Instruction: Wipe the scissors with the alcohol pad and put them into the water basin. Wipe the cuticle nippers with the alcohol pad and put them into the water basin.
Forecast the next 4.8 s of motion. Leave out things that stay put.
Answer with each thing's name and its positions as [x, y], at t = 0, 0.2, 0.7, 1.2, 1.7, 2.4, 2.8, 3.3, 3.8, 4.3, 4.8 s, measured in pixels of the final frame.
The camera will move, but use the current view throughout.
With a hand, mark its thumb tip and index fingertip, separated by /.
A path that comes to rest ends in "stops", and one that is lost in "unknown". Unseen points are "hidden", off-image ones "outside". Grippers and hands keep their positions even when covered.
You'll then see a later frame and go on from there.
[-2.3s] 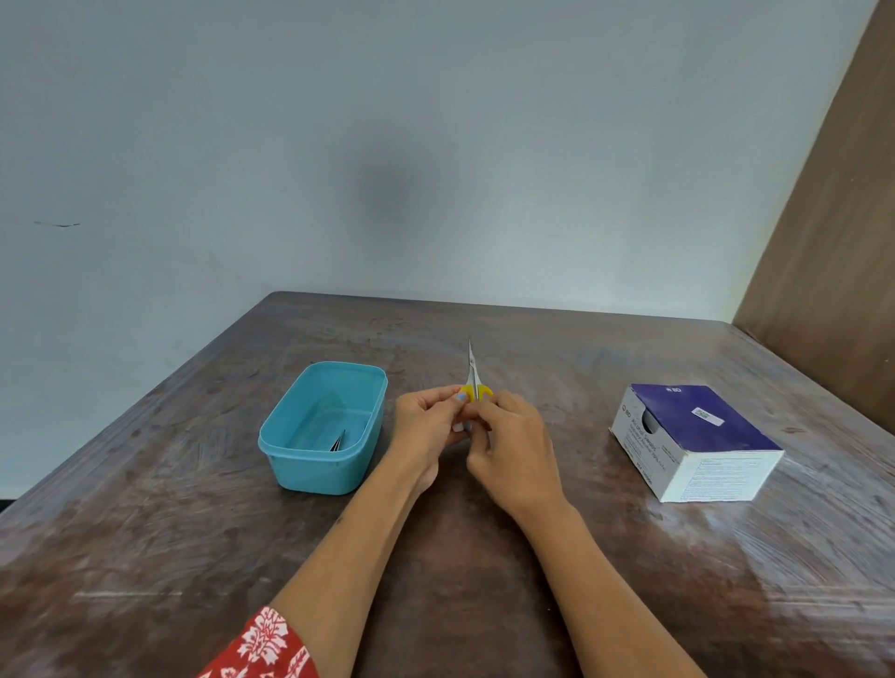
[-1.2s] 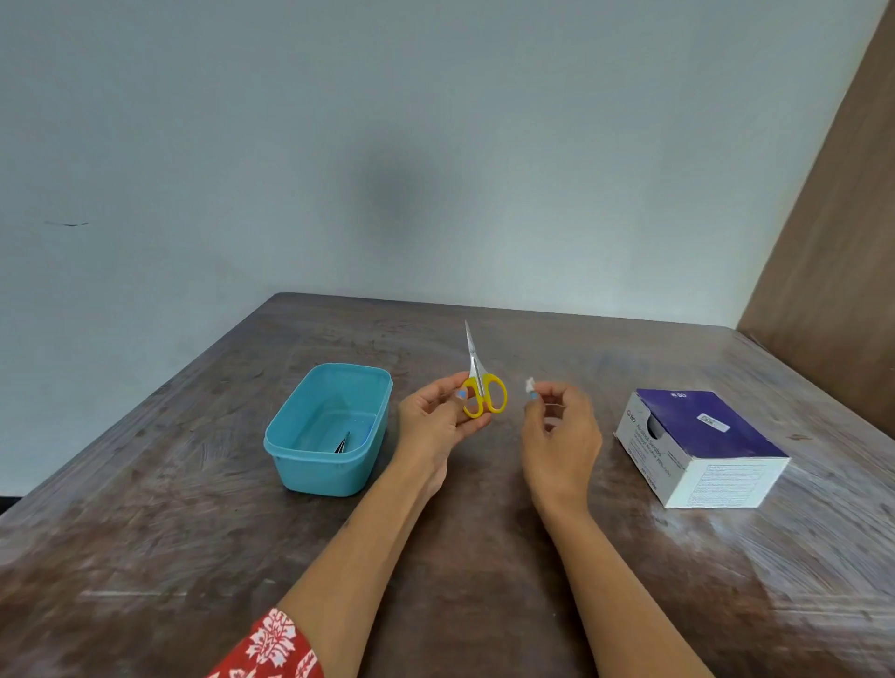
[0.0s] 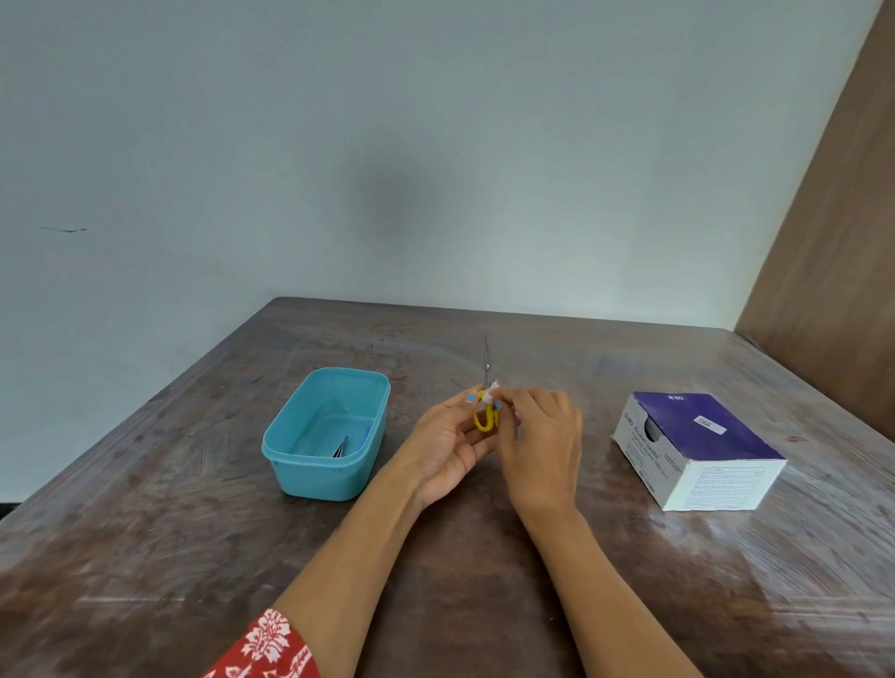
small yellow-handled scissors: [488, 389] [481, 385] [485, 385] [484, 387] [485, 386] hidden hidden [342, 449] stops
white alcohol pad: [491, 391] [482, 409] [483, 407] [474, 412] [498, 401] [511, 402] [506, 406] [509, 403] [508, 401] [503, 394] [494, 394]
metal tweezers (cuticle tool): [415, 444] [415, 444] [415, 444] [415, 444] [415, 444] [415, 444] [415, 444] [441, 420] [466, 398] [467, 391] [483, 394]
left hand: [485, 397]/[506, 384] [476, 393]/[496, 382] [481, 397]/[500, 387] [479, 394]/[494, 388] [482, 391]/[499, 388] [347, 373]/[316, 392] [358, 409]/[331, 414] [428, 449]/[433, 429] [456, 416]/[459, 393] [471, 406]/[467, 382] [482, 427]/[484, 398]
right hand: [502, 407]/[497, 396] [493, 413]/[486, 410] [491, 411]/[488, 409] [479, 418]/[474, 415] [503, 411]/[500, 411] [510, 409]/[512, 411] [503, 412]/[504, 416] [508, 409]/[507, 408] [519, 404]/[512, 400] [511, 396]/[506, 394] [496, 400]/[492, 390]

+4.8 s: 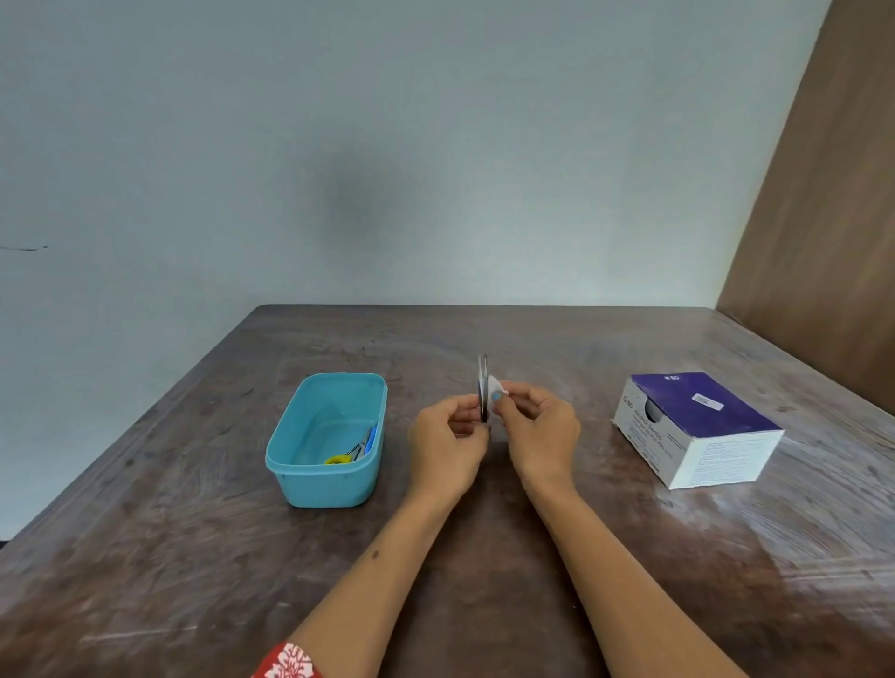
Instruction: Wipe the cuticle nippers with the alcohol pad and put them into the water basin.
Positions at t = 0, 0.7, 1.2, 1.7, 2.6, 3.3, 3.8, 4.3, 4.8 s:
white alcohol pad: [495, 389] [475, 392] [485, 397] [479, 397] [483, 390] [506, 375] [486, 388] [487, 387] [495, 383]
metal tweezers (cuticle tool): [484, 389] [473, 379] [479, 382] [482, 383] [486, 382] [504, 414] [490, 402] [489, 409] [496, 414]
left hand: [485, 423]/[485, 393] [471, 413]/[481, 397] [485, 417]/[486, 403] [483, 420]/[480, 400] [487, 424]/[489, 407] [503, 441]/[505, 424] [492, 432]/[491, 417] [492, 431]/[493, 416] [498, 441]/[499, 426]
right hand: [497, 394]/[492, 385] [471, 398]/[475, 385] [492, 404]/[486, 390] [480, 399]/[493, 390] [480, 397]/[488, 389] [500, 385]/[510, 378] [482, 399]/[492, 393] [482, 396]/[493, 392] [490, 389]/[501, 386]

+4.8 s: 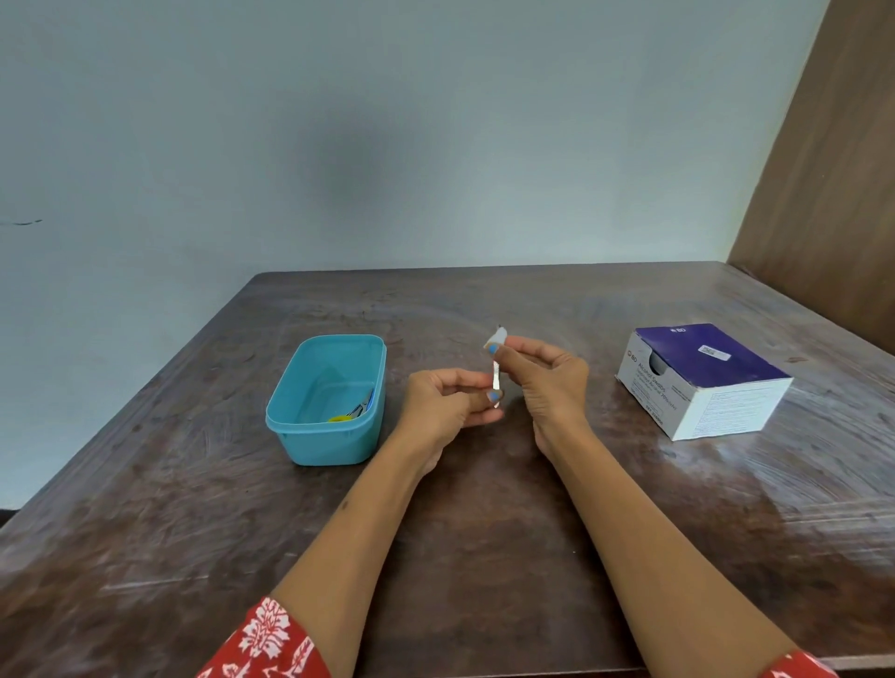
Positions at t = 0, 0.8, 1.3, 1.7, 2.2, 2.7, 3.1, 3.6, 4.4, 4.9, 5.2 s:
white alcohol pad: [495, 340] [480, 349] [482, 346] [482, 349] [468, 389] [466, 384] [469, 374] [467, 383] [470, 382] [471, 375] [481, 364]
metal tweezers (cuticle tool): [496, 370] [486, 353] [488, 345] [487, 339] [460, 353] [462, 349] [463, 350] [464, 350] [464, 351] [465, 347] [474, 339]
left hand: [499, 398]/[499, 383] [485, 386]/[487, 370] [480, 381]/[481, 363] [483, 375]/[475, 354] [467, 346]/[465, 335] [471, 346]/[466, 334] [472, 347]/[466, 334] [472, 345]/[467, 334] [473, 348]/[469, 339] [472, 346]/[466, 338] [475, 354]/[468, 341]
right hand: [490, 346]/[501, 343] [477, 357]/[488, 348] [479, 350]/[482, 346] [479, 355]/[480, 349] [462, 385]/[463, 382] [463, 379]/[465, 375] [462, 376]/[465, 362] [464, 380]/[465, 374] [465, 376]/[494, 336] [463, 373]/[491, 335] [469, 361]/[502, 333]

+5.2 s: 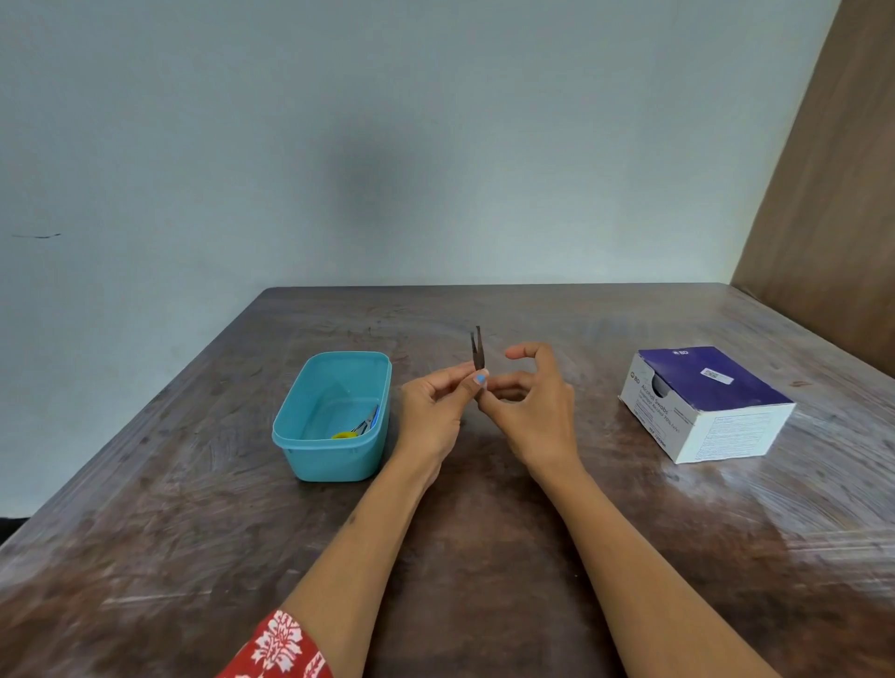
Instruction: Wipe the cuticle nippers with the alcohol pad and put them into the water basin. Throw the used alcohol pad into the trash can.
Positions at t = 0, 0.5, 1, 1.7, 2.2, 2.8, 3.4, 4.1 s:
white alcohol pad: [485, 383] [502, 366] [493, 363] [501, 364] [501, 362] [492, 369] [524, 360] [510, 377]
metal tweezers (cuticle tool): [478, 358] [477, 363] [482, 369] [501, 403] [500, 399] [493, 389] [398, 318] hidden
left hand: [479, 373]/[472, 360] [478, 376]/[478, 368] [481, 382]/[485, 377] [504, 407]/[503, 404] [505, 409]/[502, 400] [498, 405]/[496, 392] [411, 344]/[405, 336] [346, 380]/[346, 379]
right hand: [473, 380]/[506, 353] [502, 374]/[526, 352] [490, 372]/[505, 352] [496, 371]/[528, 349] [495, 368]/[528, 347] [485, 375]/[516, 351] [522, 358]/[537, 357] [508, 376]/[520, 373]

